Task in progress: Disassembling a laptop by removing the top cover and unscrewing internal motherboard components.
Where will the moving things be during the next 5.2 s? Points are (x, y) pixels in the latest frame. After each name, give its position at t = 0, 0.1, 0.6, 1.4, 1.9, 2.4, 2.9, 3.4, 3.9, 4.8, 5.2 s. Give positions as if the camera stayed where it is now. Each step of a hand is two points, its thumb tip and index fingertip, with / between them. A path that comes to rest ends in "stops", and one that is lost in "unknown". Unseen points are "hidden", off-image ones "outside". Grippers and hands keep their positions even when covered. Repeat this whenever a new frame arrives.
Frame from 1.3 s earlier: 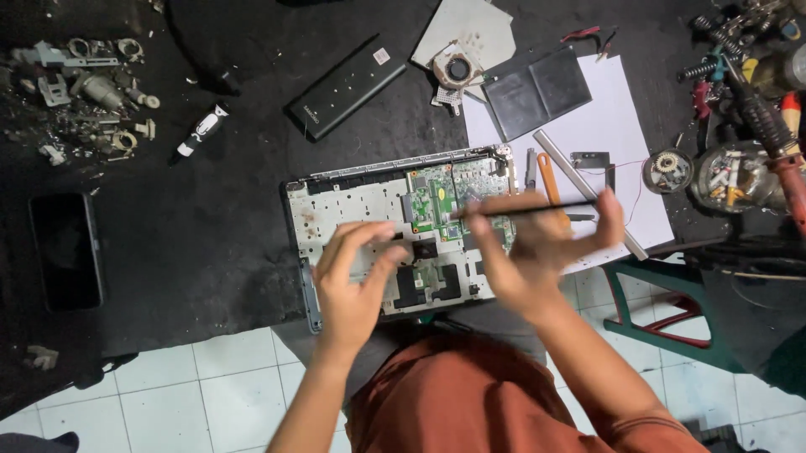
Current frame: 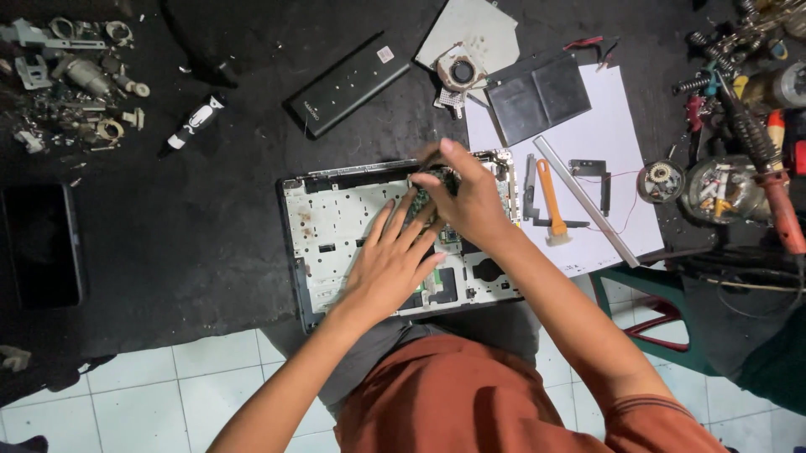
black precision screwdriver: (431, 161) (432, 159) (429, 160) (431, 165) (438, 164) (425, 165) (412, 168) (426, 165) (438, 161) (545, 197) (545, 199)
left hand: (445, 255)/(444, 220) (446, 256)/(444, 224) (447, 255)/(445, 221) (447, 255)/(444, 221) (446, 255)/(445, 220) (450, 255)/(445, 221) (453, 260)/(444, 219) (453, 259)/(447, 217) (454, 258)/(449, 216) (468, 262)/(465, 215) (357, 108)/(360, 107)
right hand: (416, 177)/(433, 130) (423, 172)/(442, 125) (420, 175)/(434, 133) (413, 179)/(421, 147) (425, 177)/(455, 145) (423, 181)/(427, 144) (419, 174)/(399, 156) (422, 172)/(434, 138) (428, 173)/(455, 125) (519, 217)/(521, 200) (522, 215)/(522, 194)

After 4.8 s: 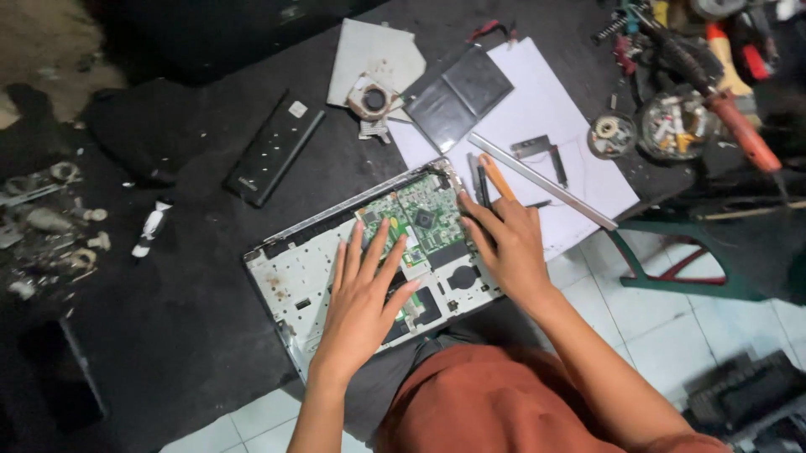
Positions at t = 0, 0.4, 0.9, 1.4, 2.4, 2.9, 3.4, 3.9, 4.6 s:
black precision screwdriver: (485, 194) (485, 195) (486, 193) (486, 192) (512, 206) (499, 258) (549, 343) (527, 334) (510, 331)
left hand: (421, 284)/(407, 238) (268, 176)/(271, 173) (265, 145)/(263, 146) (265, 143)/(260, 149) (314, 277)/(313, 275) (421, 294)/(406, 272) (430, 315)/(427, 311) (421, 305)/(424, 306) (425, 301)/(428, 301)
right hand: (466, 221)/(463, 203) (469, 217)/(462, 197) (469, 215)/(462, 197) (469, 215)/(462, 197) (493, 226)/(478, 211) (490, 282)/(515, 236) (502, 340)/(492, 325) (483, 333)/(474, 319) (485, 335)/(450, 307)

